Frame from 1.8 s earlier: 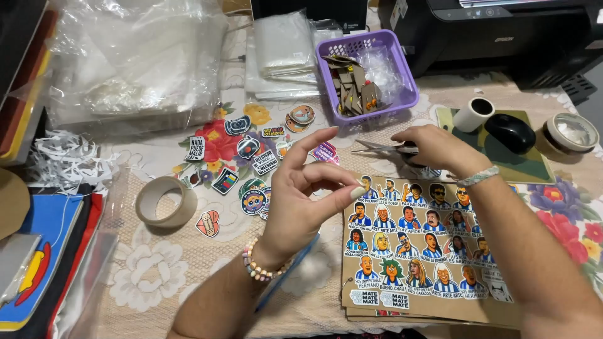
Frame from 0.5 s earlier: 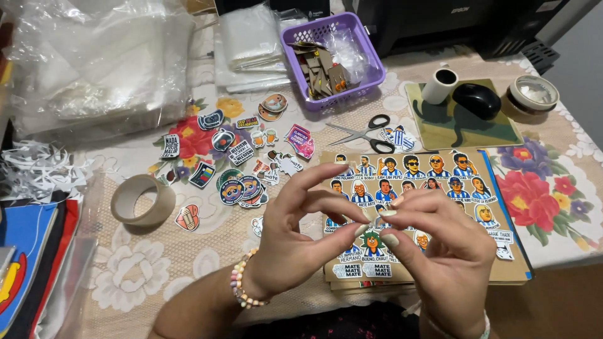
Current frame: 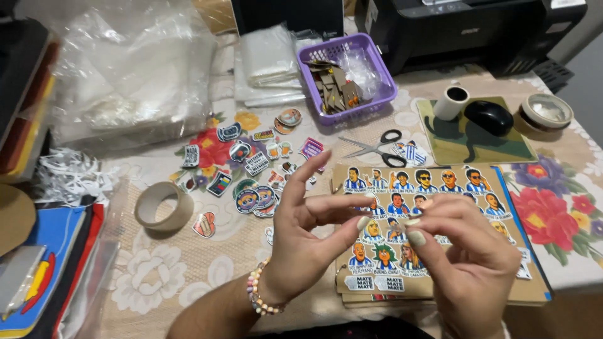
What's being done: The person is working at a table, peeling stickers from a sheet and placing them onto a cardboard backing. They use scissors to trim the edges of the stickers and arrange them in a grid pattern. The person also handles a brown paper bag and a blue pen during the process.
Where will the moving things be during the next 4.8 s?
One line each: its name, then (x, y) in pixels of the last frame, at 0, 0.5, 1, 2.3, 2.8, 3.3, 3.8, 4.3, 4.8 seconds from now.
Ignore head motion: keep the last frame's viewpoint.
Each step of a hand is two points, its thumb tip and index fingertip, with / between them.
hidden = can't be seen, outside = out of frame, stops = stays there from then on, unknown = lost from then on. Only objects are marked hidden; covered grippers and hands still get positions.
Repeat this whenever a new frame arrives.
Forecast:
left hand: (366, 221)/(328, 153) (343, 254)/(351, 272) (327, 297)/(336, 286) (172, 196)/(143, 160) (255, 170)/(242, 131) (238, 156)/(242, 117) (243, 161)/(264, 134) (267, 183)/(285, 149) (269, 172)/(261, 126)
right hand: (411, 228)/(416, 228) (362, 239)/(356, 239) (361, 243)/(356, 244) (354, 221)/(355, 216) (415, 198)/(403, 187) (445, 236)/(445, 215) (321, 206)/(315, 181) (369, 201)/(363, 178) (340, 209)/(330, 188)

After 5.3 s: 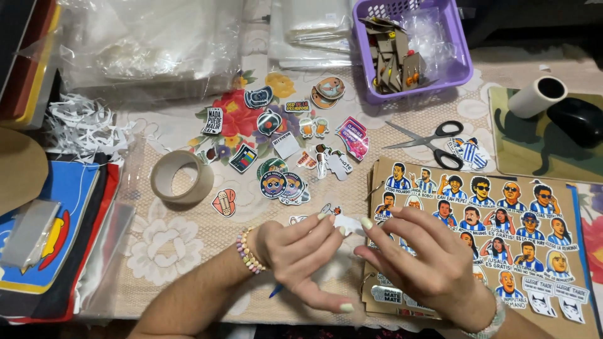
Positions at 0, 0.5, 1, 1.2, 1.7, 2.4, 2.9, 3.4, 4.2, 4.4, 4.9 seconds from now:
white 'mate' sticker: (347, 224) (351, 240) (368, 235) (432, 248) (494, 322) (457, 302) (462, 304) (454, 312) stops
left hand: (345, 299)/(348, 303) (348, 336)/(349, 333) (355, 292)/(364, 267) (401, 274)/(406, 252) (463, 308)/(511, 260) (422, 288)/(480, 278) (427, 295)/(487, 289) (451, 315)/(504, 258) (345, 328)/(385, 232) (344, 309)/(377, 207) (356, 263)/(365, 279)
right hand: (356, 250)/(371, 231) (371, 252)/(372, 246) (405, 257)/(385, 238) (440, 253)/(461, 243) (517, 333)/(520, 313) (467, 305)/(481, 291) (472, 308)/(479, 306) (510, 285)/(502, 263) (407, 224)/(399, 214) (400, 221)/(396, 219) (400, 236)/(390, 238)

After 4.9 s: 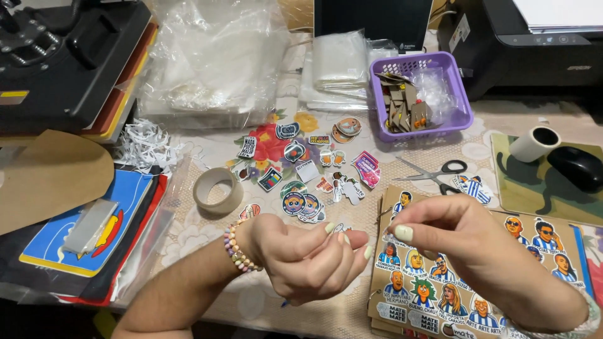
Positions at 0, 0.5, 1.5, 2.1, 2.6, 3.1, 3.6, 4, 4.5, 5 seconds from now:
left hand: (357, 234)/(364, 250) (382, 237)/(382, 250) (381, 237)/(383, 188) (382, 257)/(381, 212) (370, 221)/(372, 213) (286, 141)/(288, 132) (309, 187)/(300, 172) (297, 157)/(295, 156) (313, 166)/(312, 162) (347, 193)/(348, 191)
right hand: (397, 232)/(390, 236) (394, 235)/(386, 236) (402, 243)/(403, 245) (403, 240)/(397, 229) (395, 224)/(387, 222) (439, 213)/(429, 195) (539, 249)/(529, 225) (511, 251)/(500, 228) (506, 261)/(495, 240) (520, 279)/(510, 258)

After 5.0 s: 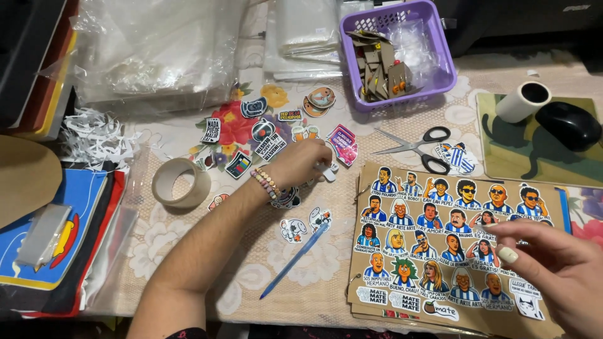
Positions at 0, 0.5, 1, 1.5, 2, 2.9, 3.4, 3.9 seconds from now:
white 'mate' sticker: (329, 170) (338, 177) (357, 246) (361, 261) (372, 264) (478, 317) (469, 316) (469, 314)
left hand: (324, 170)/(324, 169) (335, 176)/(338, 175) (357, 278)/(351, 265) (361, 318)/(363, 291) (360, 285)/(367, 267) (438, 330)/(451, 303) (436, 333)/(454, 303) outside/(459, 304)
right hand: (501, 251)/(492, 229) (418, 259)/(411, 229) (371, 297)/(399, 270) (405, 280)/(384, 276) (419, 306)/(398, 278) (495, 319)/(499, 306) (484, 318)/(487, 305) (490, 321)/(489, 313)

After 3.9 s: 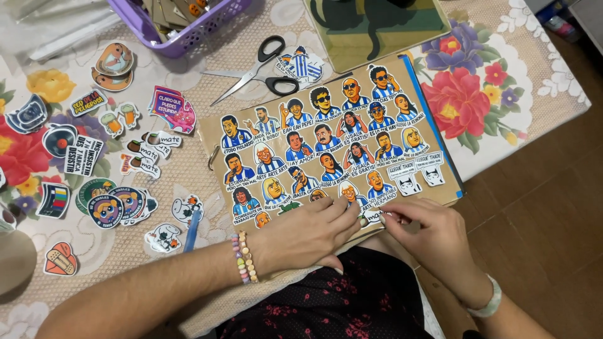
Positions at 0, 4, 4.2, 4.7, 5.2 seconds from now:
left hand: (344, 273)/(357, 217) outside (111, 63)/(102, 41) (139, 32)/(148, 50) (127, 42)/(132, 53)
right hand: (387, 217)/(383, 211) (275, 137)/(242, 92) (225, 191)/(199, 158) (232, 189)/(213, 160) (247, 111)/(233, 83)

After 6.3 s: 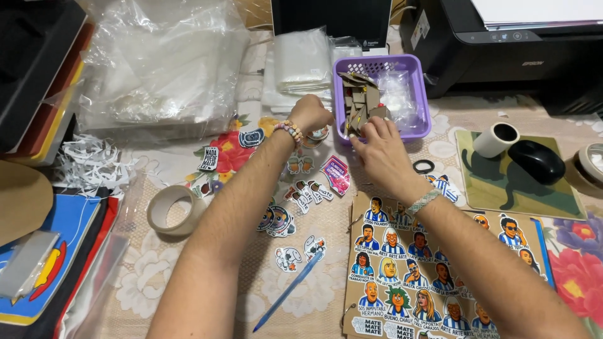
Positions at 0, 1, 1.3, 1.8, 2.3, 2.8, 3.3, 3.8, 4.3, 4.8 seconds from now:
black-handled scissors: (421, 168) (393, 178) (398, 180) (392, 231) (382, 234) (387, 237) (408, 236) (398, 238) (403, 174) (367, 174)
strip of clear tape: hidden (356, 171) (350, 173) (354, 167) (356, 175) (359, 175) (365, 156) (365, 156) hidden hidden
left hand: (333, 123)/(327, 119) (353, 206)/(358, 202) (352, 209)/(356, 203) (350, 191)/(352, 190) (354, 201)/(357, 201) (357, 206)/(358, 206) (356, 215)/(353, 215) (358, 202)/(349, 138) (354, 199)/(338, 128) (354, 218)/(345, 171)
right hand: (356, 152)/(353, 141) (427, 187)/(408, 168) (427, 191)/(411, 174) (407, 283)/(403, 250) (388, 284)/(394, 256) (390, 287)/(399, 264) (401, 270)/(414, 251) (409, 242)/(424, 236) (416, 194)/(408, 174) (365, 234)/(373, 209)

